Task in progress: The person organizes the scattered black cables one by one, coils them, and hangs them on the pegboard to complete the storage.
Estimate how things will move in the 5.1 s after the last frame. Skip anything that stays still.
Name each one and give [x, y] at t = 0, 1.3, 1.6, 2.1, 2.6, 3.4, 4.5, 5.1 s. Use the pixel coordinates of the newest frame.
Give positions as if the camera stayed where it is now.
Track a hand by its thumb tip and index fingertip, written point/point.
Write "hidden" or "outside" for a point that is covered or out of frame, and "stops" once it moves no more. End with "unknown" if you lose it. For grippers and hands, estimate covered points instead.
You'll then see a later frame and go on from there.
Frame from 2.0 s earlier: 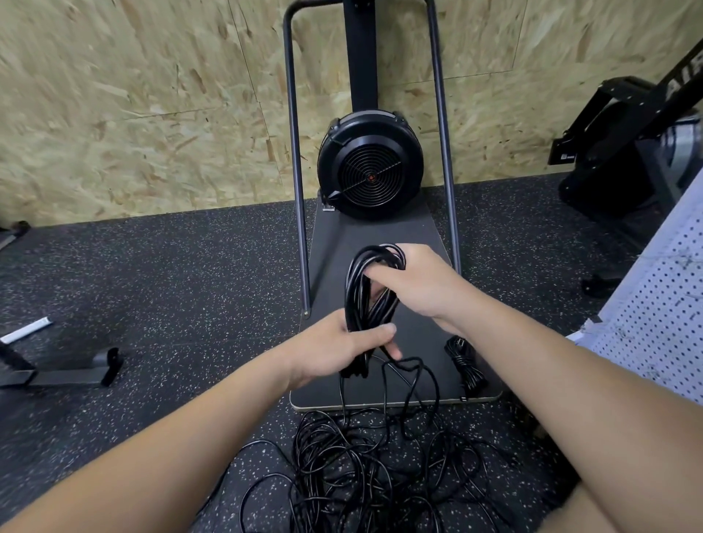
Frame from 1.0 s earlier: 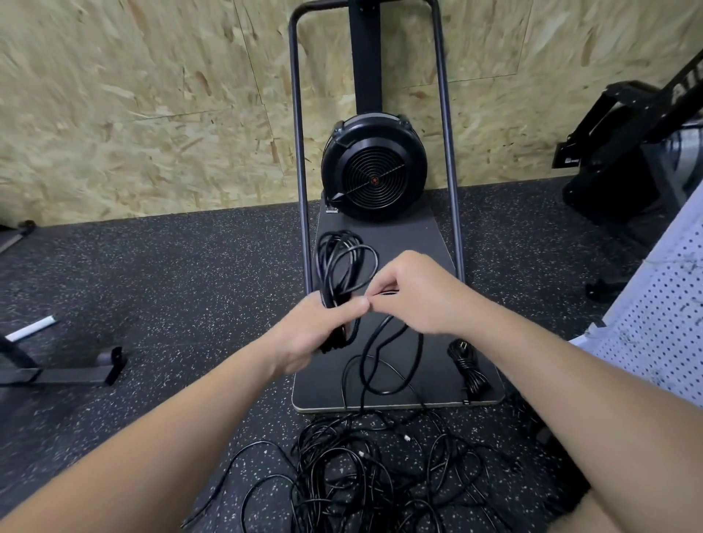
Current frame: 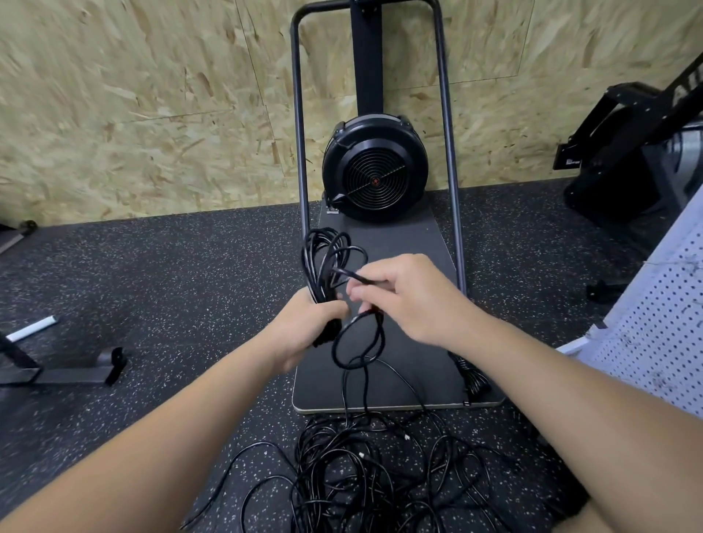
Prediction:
black power cable with two-prong plug: [327, 284] [358, 302] [337, 286] [321, 270] [280, 264] [339, 297] [283, 260] [337, 290]
left hand: [354, 314]/[349, 309] [396, 314]/[392, 323] [361, 300]/[368, 308] [350, 277]/[351, 282] [307, 264]/[308, 271] [362, 277]/[360, 306] [312, 258]/[310, 271] [363, 283]/[365, 304]
right hand: [360, 292]/[360, 305] [361, 254]/[360, 242] [378, 266]/[377, 302] [375, 376]/[384, 382] [370, 318]/[379, 318] [367, 308]/[381, 313] [381, 297]/[398, 294] [353, 266]/[375, 276]

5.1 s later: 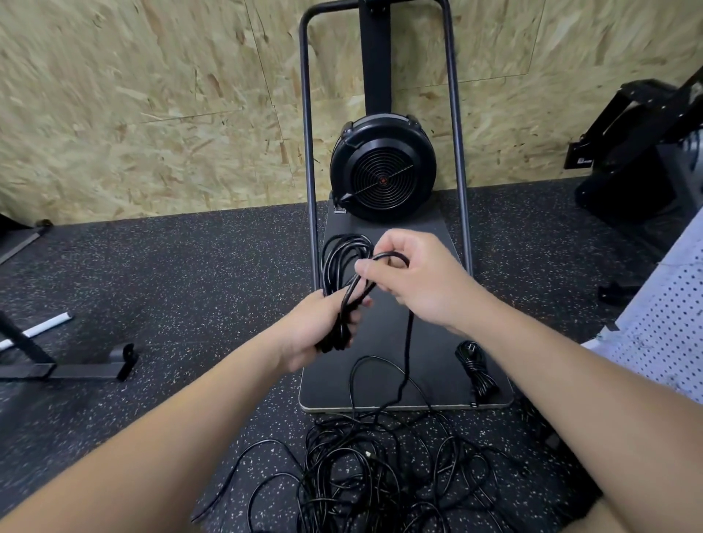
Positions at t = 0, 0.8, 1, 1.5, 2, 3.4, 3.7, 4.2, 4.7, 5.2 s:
black power cable with two-prong plug: [344, 289] [373, 302] [375, 296] [389, 298] [385, 313] [302, 257] [282, 251] [361, 311] [347, 318] [345, 343]
left hand: [370, 282]/[372, 304] [378, 332]/[394, 322] [375, 325]/[397, 318] [397, 320]/[417, 324] [399, 380]/[417, 375] [332, 272]/[345, 270] [315, 258]/[325, 259] [378, 348]/[376, 337] [349, 352]/[340, 354] [332, 369]/[316, 369]
right hand: [361, 265]/[383, 275] [376, 286]/[384, 284] [390, 268]/[381, 275] [384, 236]/[376, 257] [367, 238]/[364, 257] [361, 338]/[377, 353] [380, 307]/[392, 319] [360, 294]/[381, 289] [394, 305]/[426, 309] [383, 277]/[389, 295]

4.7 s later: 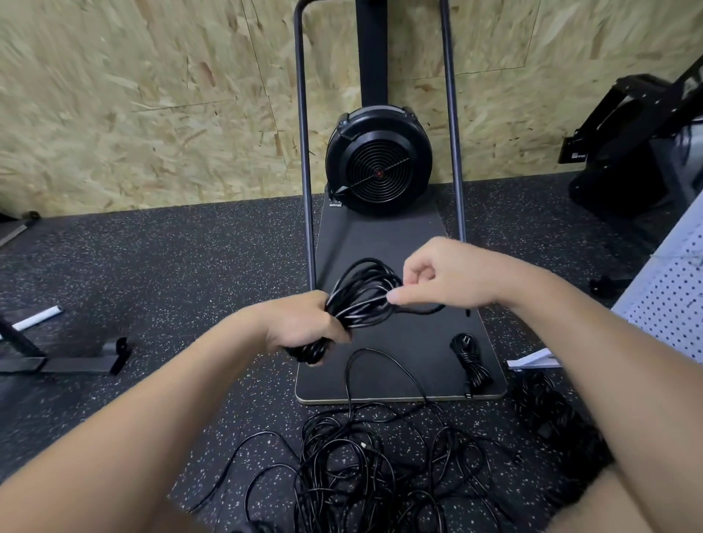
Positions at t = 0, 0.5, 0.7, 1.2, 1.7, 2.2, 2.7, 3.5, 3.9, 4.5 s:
black power cable with two-prong plug: [345, 309] [343, 334] [367, 363] [345, 308] [298, 271] [354, 332] [380, 343] [360, 291] [333, 287] [384, 364]
left hand: [347, 343]/[338, 345] [329, 360]/[314, 361] [344, 378]/[328, 374] [344, 333]/[339, 329] [297, 293]/[297, 284] [352, 327]/[343, 323] [376, 342]/[373, 311] [381, 315]/[371, 302] [333, 306]/[324, 287] [385, 379]/[372, 353]
right hand: [393, 296]/[424, 301] [381, 268]/[388, 286] [383, 286]/[413, 287] [391, 311]/[388, 323] [368, 322]/[386, 341] [342, 309]/[351, 319] [396, 300]/[420, 308] [386, 346]/[372, 326] [373, 329]/[396, 337] [391, 321]/[409, 319]

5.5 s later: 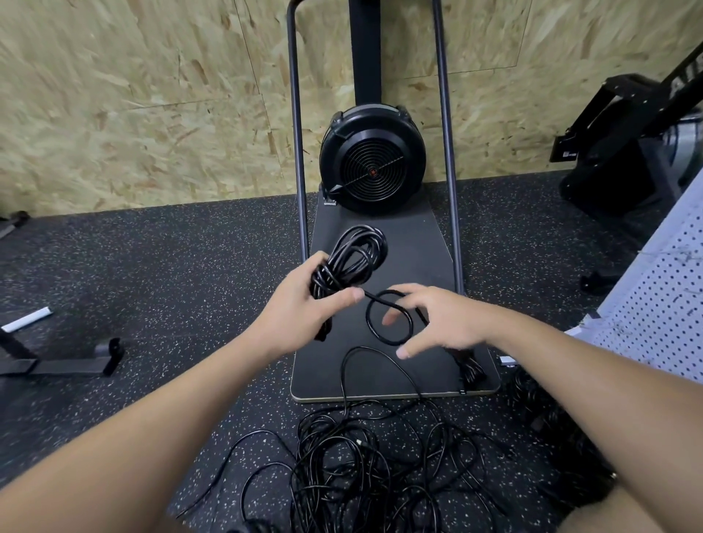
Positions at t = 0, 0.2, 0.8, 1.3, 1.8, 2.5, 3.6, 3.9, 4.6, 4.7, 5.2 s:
black power cable with two-prong plug: [337, 275] [328, 270] [329, 280] [324, 275] [343, 279] [378, 333] [341, 312] [380, 340] [325, 281] [321, 284] [378, 331]
left hand: [361, 293]/[341, 286] [352, 285]/[333, 281] [351, 293]/[331, 291] [347, 286]/[327, 286] [362, 297]/[344, 290] [387, 356]/[376, 318] [341, 331]/[326, 309] [376, 358]/[369, 324] [331, 302]/[318, 294] [326, 306]/[316, 295] [384, 349]/[390, 308]
right hand: [397, 356]/[385, 326] [384, 314]/[377, 317] [381, 325]/[388, 353] [404, 320]/[396, 310] [359, 312]/[357, 312] [370, 297]/[388, 313] [346, 332]/[375, 346] [375, 273]/[390, 292] [371, 311]/[396, 325] [361, 317]/[383, 328] [370, 302]/[387, 309]

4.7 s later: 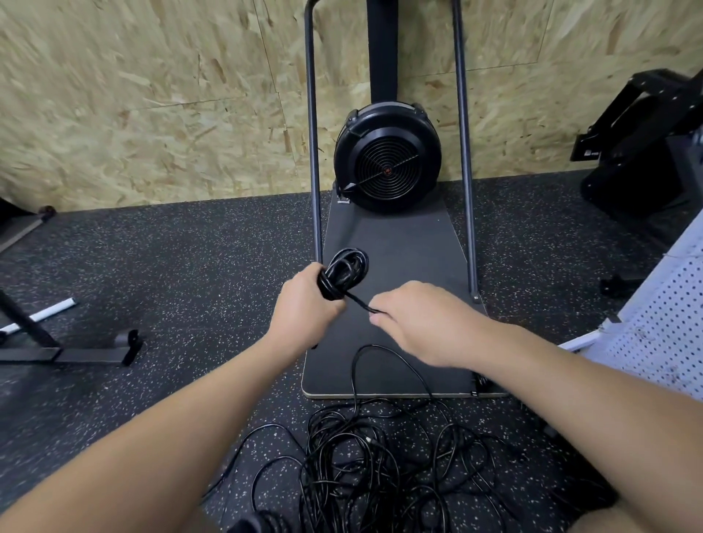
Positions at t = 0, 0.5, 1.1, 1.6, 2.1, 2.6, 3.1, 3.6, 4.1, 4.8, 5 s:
black power cable with two-prong plug: [335, 280] [391, 328] [385, 323] [368, 315] [358, 326] [351, 336] [368, 318] [378, 309] [402, 302] [363, 277] [367, 281]
left hand: [340, 303]/[330, 292] [397, 347]/[403, 306] [390, 327]/[381, 336] [376, 275]/[379, 307] [378, 291]/[391, 326] [374, 295]/[398, 337] [401, 335]/[391, 329] [400, 298]/[394, 302] [412, 296]/[411, 292] [370, 259]/[368, 267] [376, 262]/[377, 266]
right hand: [374, 315]/[396, 326] [383, 299]/[400, 307] [418, 280]/[396, 283] [401, 273]/[389, 280] [382, 288]/[391, 283] [371, 302]/[402, 297] [381, 279]/[373, 278] [379, 260]/[390, 291] [386, 222]/[399, 257] [407, 241]/[396, 234] [405, 240]/[392, 241]

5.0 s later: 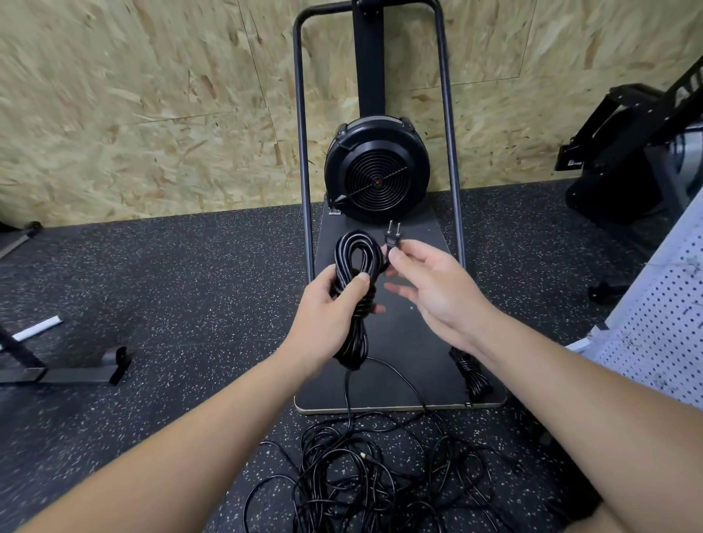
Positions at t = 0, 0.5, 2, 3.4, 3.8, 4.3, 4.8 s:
black power cable with two-prong plug: [356, 297] [352, 290] [389, 315] [395, 302] [382, 304] [385, 312] [377, 320]
left hand: [364, 277]/[366, 281] [360, 256]/[350, 275] [375, 290]/[373, 296] [392, 284]/[374, 257] [377, 270]/[388, 282] [372, 270]/[397, 278] [363, 267]/[389, 270]
right hand: [393, 255]/[380, 256] [366, 264]/[363, 276] [397, 279]/[401, 299] [394, 248]/[370, 267] [388, 256]/[382, 240] [399, 258]/[373, 236] [371, 273]/[357, 246]

